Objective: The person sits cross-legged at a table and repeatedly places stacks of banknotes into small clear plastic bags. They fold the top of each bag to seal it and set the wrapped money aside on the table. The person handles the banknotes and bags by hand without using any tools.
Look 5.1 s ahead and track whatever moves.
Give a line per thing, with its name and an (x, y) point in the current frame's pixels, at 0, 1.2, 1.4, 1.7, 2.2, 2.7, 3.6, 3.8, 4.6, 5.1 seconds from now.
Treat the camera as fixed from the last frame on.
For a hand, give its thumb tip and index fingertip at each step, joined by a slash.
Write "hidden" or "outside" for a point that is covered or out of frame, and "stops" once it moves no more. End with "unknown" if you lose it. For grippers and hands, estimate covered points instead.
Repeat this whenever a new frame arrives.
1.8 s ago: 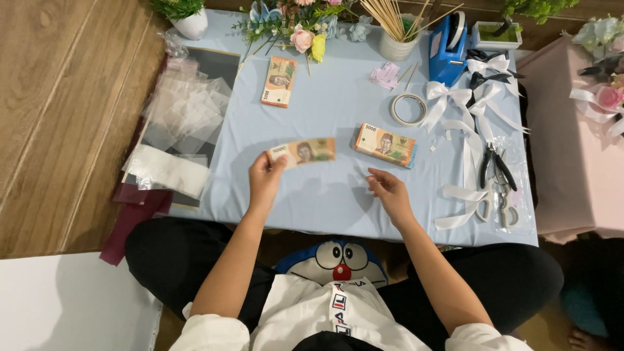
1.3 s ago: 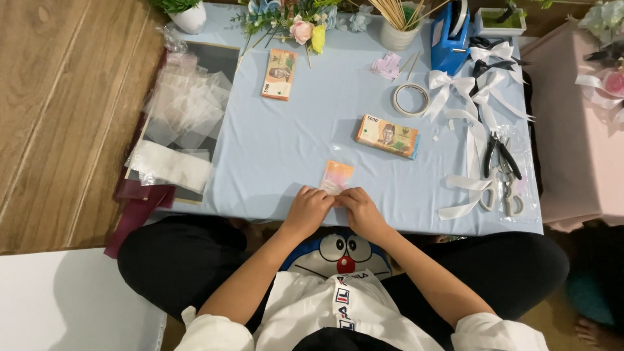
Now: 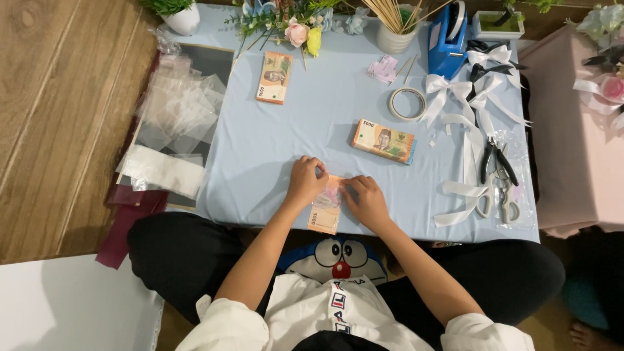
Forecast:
5000 banknote in clear plastic sleeve: (327, 204) (337, 192) (340, 192) (336, 197) (333, 193) (330, 205) (317, 191) (287, 161) (272, 79) (273, 79)
left hand: (325, 176)/(323, 173) (328, 186)/(327, 171) (330, 187)/(331, 173) (329, 188)/(331, 180) (320, 190)/(321, 187) (321, 187)/(316, 189) (308, 178)/(305, 176) (274, 150)/(270, 151) (261, 65)/(259, 63) (261, 63)/(251, 56)
right hand: (343, 191)/(344, 184) (355, 187)/(364, 168) (355, 184)/(354, 179) (352, 186)/(352, 180) (347, 189)/(348, 184) (347, 185)/(350, 187) (355, 183)/(354, 184) (381, 171)/(381, 173) (392, 171)/(399, 164) (392, 172)/(400, 164)

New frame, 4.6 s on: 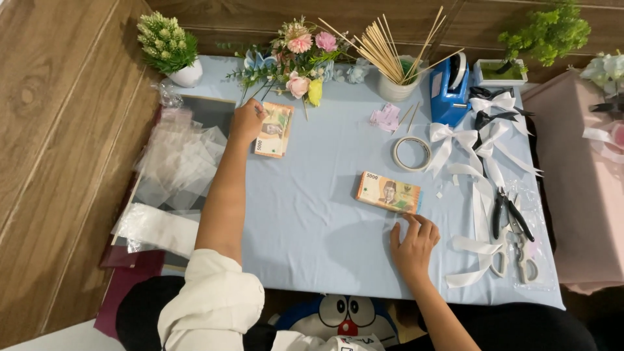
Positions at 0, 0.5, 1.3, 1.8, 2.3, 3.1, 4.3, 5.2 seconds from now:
clear plastic sleeve: hidden hidden hidden hidden (183, 158) (308, 225) (342, 262) (339, 275)
left hand: (263, 115)/(262, 113) (264, 112)/(254, 106) (183, 193)/(168, 184) (201, 184)/(179, 177) (199, 176)/(191, 169) (310, 223)/(310, 216) (348, 258)/(348, 257) (352, 260)/(341, 267)
right hand: (399, 224)/(406, 217) (399, 225)/(407, 217) (400, 224)/(407, 217) (399, 224)/(406, 218) (399, 223)/(406, 217) (406, 227)/(411, 223) (351, 260)/(348, 259) (355, 257)/(353, 257)

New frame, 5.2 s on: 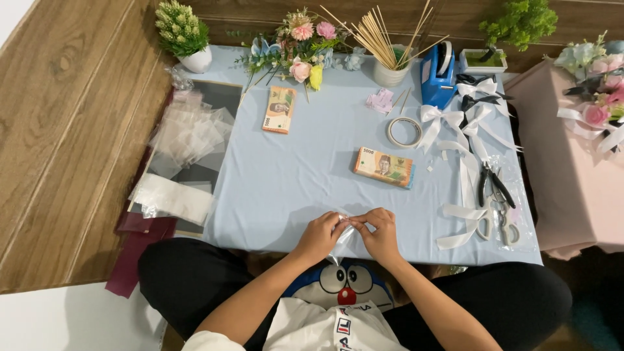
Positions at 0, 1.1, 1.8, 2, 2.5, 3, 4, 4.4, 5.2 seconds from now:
clear plastic sleeve: (338, 237) (332, 217) (349, 201) (370, 185) (321, 214) (302, 191) (290, 191) (280, 173) (291, 177)
orange 5000 banknote: (384, 166) (384, 166) (384, 166) (384, 166) (384, 166) (384, 166) (382, 166) (385, 165) (386, 181)
left hand: (350, 221)/(340, 229) (332, 208)/(332, 205) (308, 196)/(303, 188) (313, 191)/(320, 204) (326, 202)/(334, 201) (302, 186)/(305, 180) (310, 193)/(296, 183) (295, 176)/(295, 173) (306, 184)/(302, 178)
right hand: (352, 222)/(351, 221) (365, 193)/(366, 192) (377, 189)/(371, 194) (371, 193)/(368, 189) (329, 227)/(330, 231) (360, 200)/(360, 194) (383, 166)/(389, 155) (388, 161)/(395, 156) (386, 174)/(384, 176)

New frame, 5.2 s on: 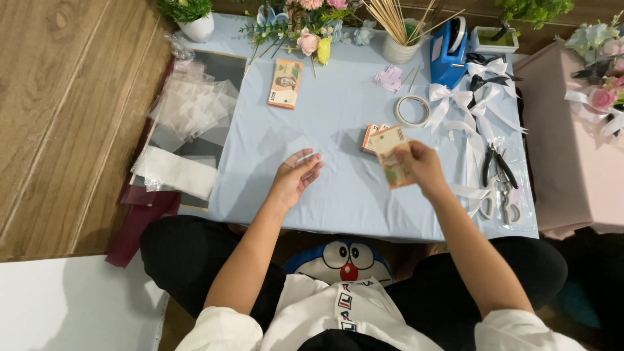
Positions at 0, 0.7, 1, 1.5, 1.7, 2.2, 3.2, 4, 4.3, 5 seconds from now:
clear plastic sleeve: (299, 150) (309, 160) (308, 154) (309, 155) (309, 155) (309, 157) (320, 156) stops
orange 5000 banknote: (395, 157) (356, 195) (355, 198) (353, 198) (352, 198) (350, 200) (350, 201) (354, 203) stops
left hand: (315, 158)/(310, 152) (331, 166)/(325, 159) (329, 161)/(324, 155) (330, 164)/(325, 157) (330, 164)/(325, 157) (333, 166)/(327, 159) (343, 172)/(335, 161) stops
right hand: (396, 150)/(393, 152) (356, 189)/(356, 189) (351, 190)/(350, 190) (351, 189)/(352, 189) (349, 190)/(349, 189) (350, 192)/(350, 191) (347, 193)/(347, 193) (347, 197)/(346, 196) stops

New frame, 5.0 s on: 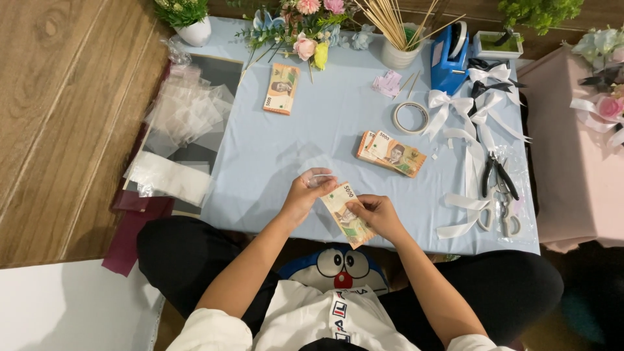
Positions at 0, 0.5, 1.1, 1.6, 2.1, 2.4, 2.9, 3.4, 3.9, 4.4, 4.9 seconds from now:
clear plastic sleeve: (314, 165) (315, 165) (317, 167) (315, 168) (322, 171) (326, 173) (321, 166) (325, 170) (330, 174) (333, 176) (335, 179)
orange 5000 banknote: (348, 214) (348, 214) (350, 214) (346, 209) (348, 205) (348, 205) (345, 201) (344, 192) (345, 190) stops
left hand: (337, 182)/(331, 173) (338, 184)/(332, 174) (340, 187)/(334, 176) (342, 192)/(337, 180) (340, 186)/(338, 184) (344, 191)/(342, 191) (341, 187)/(337, 189) (341, 181)/(333, 186) (351, 185)/(341, 194) (350, 183)/(340, 195) (352, 191)/(345, 192)
right hand: (344, 207)/(343, 204) (345, 208)/(343, 204) (344, 204)/(343, 202) (344, 204)/(344, 202) (349, 198)/(349, 199) (349, 197)/(350, 199) (344, 198)/(348, 198) (349, 198)/(354, 194) (350, 196)/(356, 194) (351, 197)/(357, 206) (348, 194)/(354, 205)

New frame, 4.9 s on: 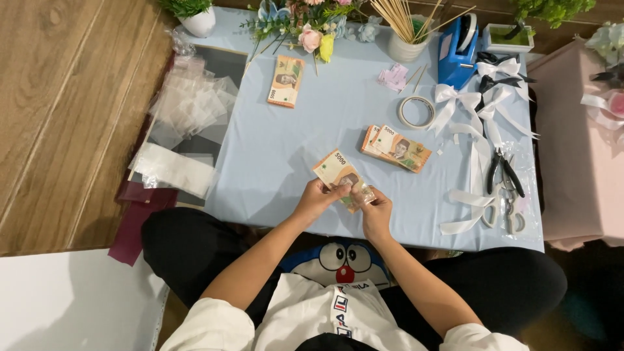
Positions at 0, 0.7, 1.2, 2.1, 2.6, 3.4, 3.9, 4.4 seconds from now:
clear plastic sleeve: (337, 175) (338, 173) (340, 175) (337, 173) (340, 173) (330, 185) (334, 195) (332, 197)
orange 5000 banknote: (344, 181) (344, 179) (342, 177) (335, 172) (338, 171) (330, 186) (334, 195) (332, 198)
left hand: (354, 186)/(347, 187) (348, 179)/(341, 185) (345, 182)/(338, 189) (350, 184)/(341, 193) (329, 164)/(316, 155) (324, 203)/(322, 208) (336, 215)/(324, 223) (327, 188)/(329, 184)
right hand: (350, 190)/(356, 200) (348, 187)/(357, 195) (343, 190)/(354, 199) (347, 189)/(353, 197) (355, 188)/(361, 195) (352, 201)/(340, 195) (351, 189)/(341, 185) (348, 191)/(343, 181)

